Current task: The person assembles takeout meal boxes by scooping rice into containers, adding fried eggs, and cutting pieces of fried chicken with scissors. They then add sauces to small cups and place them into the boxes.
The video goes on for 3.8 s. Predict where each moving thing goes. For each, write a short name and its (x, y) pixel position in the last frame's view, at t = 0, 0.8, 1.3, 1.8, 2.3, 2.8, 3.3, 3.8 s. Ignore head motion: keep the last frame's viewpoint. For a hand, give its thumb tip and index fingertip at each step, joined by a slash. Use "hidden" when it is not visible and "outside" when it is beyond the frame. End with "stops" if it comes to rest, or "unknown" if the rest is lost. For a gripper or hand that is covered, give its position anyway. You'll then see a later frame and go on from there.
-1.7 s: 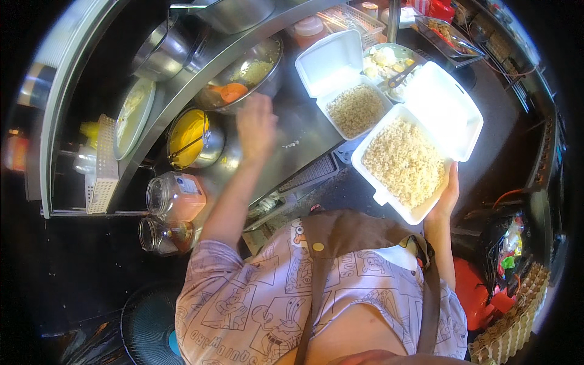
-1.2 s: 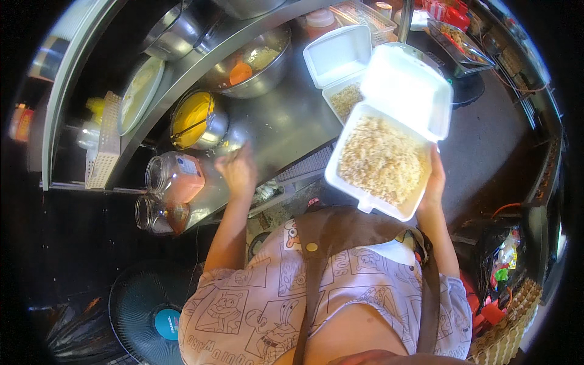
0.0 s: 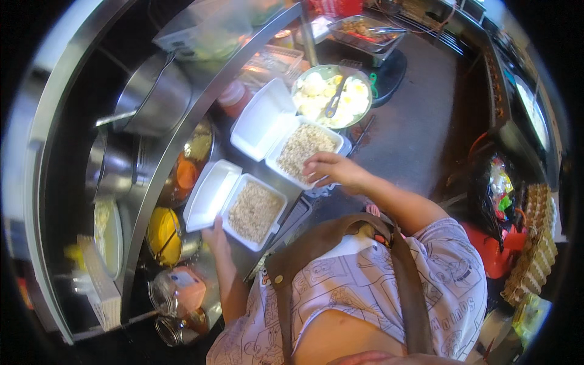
metal tongs with black grips: (387, 31) (387, 31) (381, 34) (350, 47) (288, 104) (104, 261) (94, 243) (100, 286)
pale fried egg: (101, 219) (101, 219) (101, 219) (101, 219) (101, 219) (101, 219) (95, 225) (93, 245)
left hand: (220, 218)/(206, 213) (318, 167)/(313, 161) (348, 162)/(345, 152) (373, 72)/(348, 53) (308, 133)/(276, 122) (109, 278)/(100, 269) (97, 252)/(93, 247) (120, 324)/(109, 317)
right hand: (311, 166)/(305, 166) (387, 36)/(386, 33) (393, 36)/(387, 31) (359, 59)/(360, 59) (355, 73)/(336, 60) (352, 89)/(346, 81) (361, 110)/(356, 101) (337, 98)/(328, 91)

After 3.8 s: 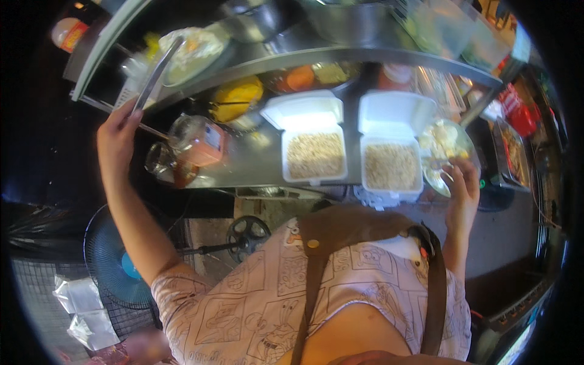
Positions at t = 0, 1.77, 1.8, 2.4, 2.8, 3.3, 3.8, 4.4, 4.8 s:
metal tongs with black grips: (157, 75) (170, 65) (174, 65) (193, 41) (170, 42) (345, 140) (400, 159) (381, 159) (365, 171)
pale fried egg: (190, 44) (323, 139) stops
fried egg with yellow yolk: hidden (192, 35) (192, 35) (206, 34) (195, 25) (374, 131) (414, 156) (405, 157) (405, 157)
left hand: (138, 114)/(136, 101) (169, 104)/(166, 87) (159, 94)/(157, 78) (186, 51)/(184, 52) (152, 59)/(156, 49) (305, 164)/(315, 137) (392, 161)/(392, 153) (367, 184)/(361, 166) (359, 193)/(348, 179)
right hand: (457, 170)/(457, 158) (442, 176)/(441, 169) (440, 175)/(438, 168) (439, 189)/(439, 182) (441, 174)/(440, 168) (469, 162)/(466, 154) (481, 186)/(478, 179) (482, 159)/(479, 154) (444, 8)/(437, 3)

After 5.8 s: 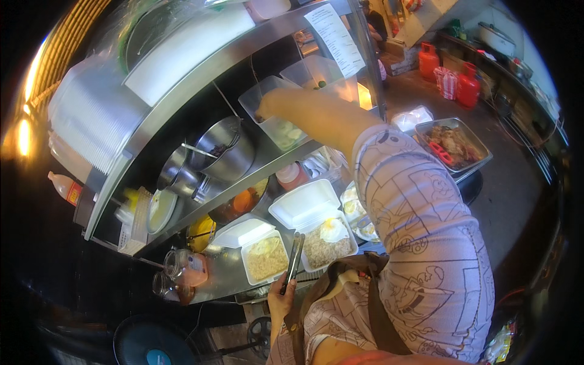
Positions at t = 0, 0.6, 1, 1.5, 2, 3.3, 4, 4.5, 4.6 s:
metal tongs with black grips: (292, 263) (292, 267) (286, 266) (260, 218) (295, 233) (287, 250) (279, 243) (264, 278) (256, 278)
cucumber slices: hidden hidden (263, 112) (283, 137) (314, 211) (352, 228) (346, 231) (279, 248) (270, 251)
left hand: (294, 281)/(286, 273) (294, 286)/(286, 279) (288, 285)/(282, 279) (259, 252)/(252, 239) (287, 259)/(281, 252) (275, 270)/(274, 266) (270, 254)/(265, 246) (255, 297)/(249, 289) (248, 298)/(243, 290)
right hand: (272, 117)/(266, 116) (272, 117)/(264, 116) (266, 107)/(254, 105) (298, 147)/(284, 138) (315, 215)/(308, 206) (353, 223)/(351, 219) (345, 226)/(343, 224) (275, 247)/(277, 242) (266, 248)/(269, 245)

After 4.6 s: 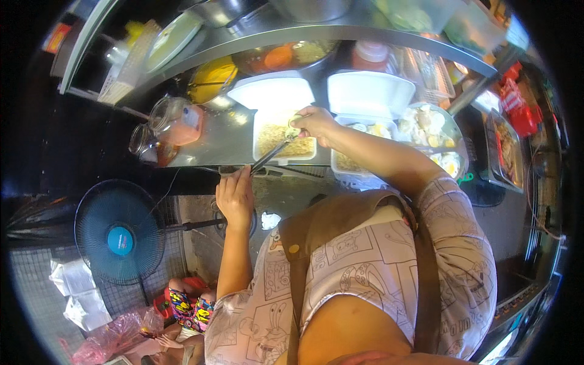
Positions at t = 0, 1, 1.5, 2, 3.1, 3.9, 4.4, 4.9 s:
metal tongs with black grips: (269, 156) (250, 140) (254, 151) (301, 176) (252, 146) (261, 144) (249, 144) (234, 165)
cucumber slices: (293, 128) (266, 120) stops
small green lime: hidden hidden hidden hidden hidden hidden (278, 117) (266, 120)
left hand: (249, 178)/(247, 167) (235, 161)/(234, 148) (253, 180)/(239, 168) (301, 200)/(287, 189) (242, 166)/(235, 152) (249, 165)/(244, 151) (240, 164)/(232, 153) (231, 183)/(222, 174)
right hand: (291, 122)/(295, 119) (276, 125)/(280, 121) outside (445, 16)/(434, 7) unknown

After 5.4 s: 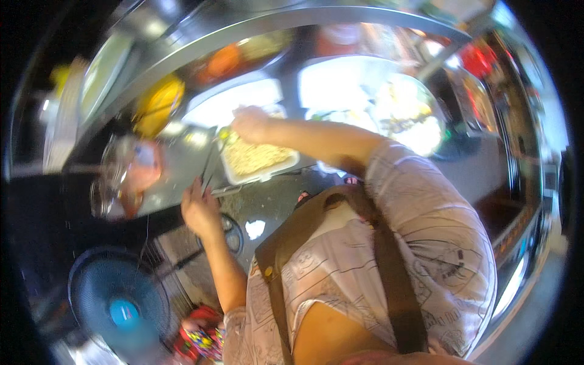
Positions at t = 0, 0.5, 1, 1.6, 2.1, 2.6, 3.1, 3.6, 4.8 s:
metal tongs with black grips: (210, 166) (234, 158) (405, 113) (429, 118) (413, 104) (322, 141) (293, 177) (318, 157) (332, 160)
fried chicken piece: hidden hidden hidden (475, 109) (499, 113) (391, 125) (347, 135) (362, 130) (362, 135)
left hand: (207, 189)/(196, 178) (243, 188)/(236, 181) (403, 135)/(391, 116) (427, 135)/(419, 115) (411, 129)/(396, 110) (326, 173)/(305, 161) (295, 203)/(281, 193) (311, 181)/(298, 167) (324, 181)/(311, 165)
right hand: (245, 133)/(240, 130) (360, 163)/(349, 150) (475, 127)/(477, 121) (468, 125)/(464, 109) (496, 116)/(495, 103) (394, 132)/(397, 119) (341, 137)/(355, 118) (356, 136)/(373, 120) (355, 135)/(377, 124)

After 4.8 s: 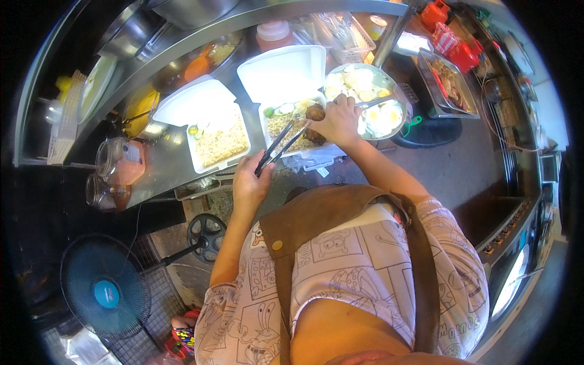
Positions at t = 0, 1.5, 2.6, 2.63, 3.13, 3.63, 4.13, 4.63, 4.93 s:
metal tongs with black grips: (279, 147) (273, 145) (279, 142) (278, 142) (263, 158) (265, 163) (262, 156) (326, 99) (437, 65)
fried chicken piece: (315, 124) (308, 134) (312, 133) (311, 134) (273, 129) (276, 134) (277, 132) (314, 130) hidden
left hand: (271, 166)/(262, 154) (260, 162)/(257, 143) (262, 165)/(261, 146) (260, 166)/(259, 148) (257, 186)/(244, 178) (261, 186)/(247, 181) (252, 182)/(242, 171) (314, 121)/(306, 99) (423, 68)/(423, 54)
right hand: (307, 124)/(330, 112) (331, 138)/(326, 122) (330, 138)/(325, 124) (330, 138)/(324, 123) (294, 133)/(287, 118) (286, 129)/(281, 121) (289, 124)/(282, 119) (372, 106)/(378, 99) (444, 112)/(450, 104)

